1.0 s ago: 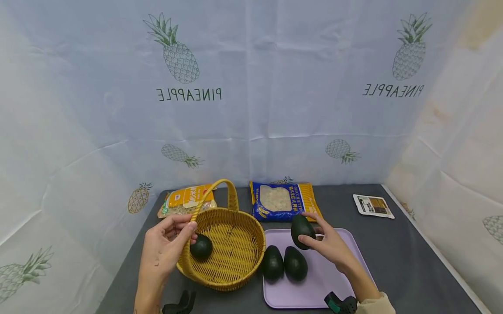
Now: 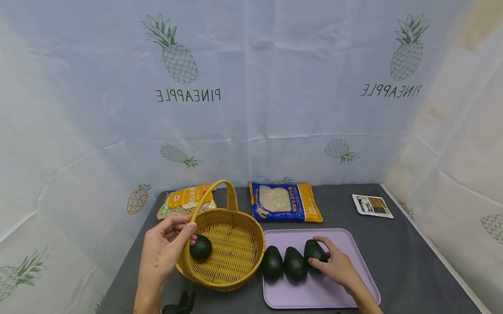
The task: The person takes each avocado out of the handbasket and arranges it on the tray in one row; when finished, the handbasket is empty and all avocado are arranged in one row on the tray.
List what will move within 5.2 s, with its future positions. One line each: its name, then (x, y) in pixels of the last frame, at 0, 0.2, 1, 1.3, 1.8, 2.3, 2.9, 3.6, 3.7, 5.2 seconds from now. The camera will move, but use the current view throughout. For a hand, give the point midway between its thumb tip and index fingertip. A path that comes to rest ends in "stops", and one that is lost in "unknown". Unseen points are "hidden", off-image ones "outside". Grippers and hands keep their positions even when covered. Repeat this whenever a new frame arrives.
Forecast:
right hand: (312, 253) (311, 253) (314, 254) (315, 251) (297, 233) (260, 229) (228, 227) (211, 233) (209, 234) (192, 247)

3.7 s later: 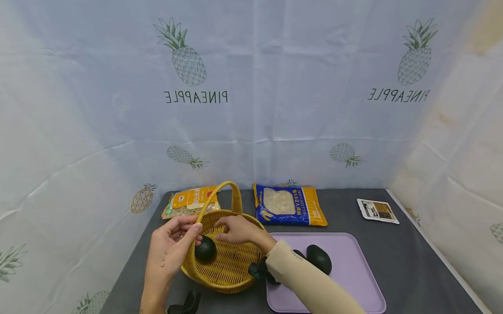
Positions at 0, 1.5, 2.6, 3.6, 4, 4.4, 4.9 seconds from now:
dark green avocado: (205, 249) (205, 248) (207, 247) (214, 243) (222, 240) (233, 236) (249, 229)
right hand: (213, 235) (196, 248) (198, 251) (204, 243) (213, 239) (224, 232) (241, 224)

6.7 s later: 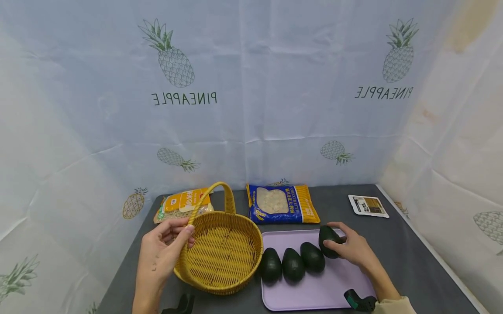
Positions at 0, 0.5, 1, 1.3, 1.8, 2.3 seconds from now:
dark green avocado: (330, 242) (333, 249) (334, 253) stops
right hand: (328, 236) (331, 245) (330, 249) (331, 249) (334, 249) (337, 248)

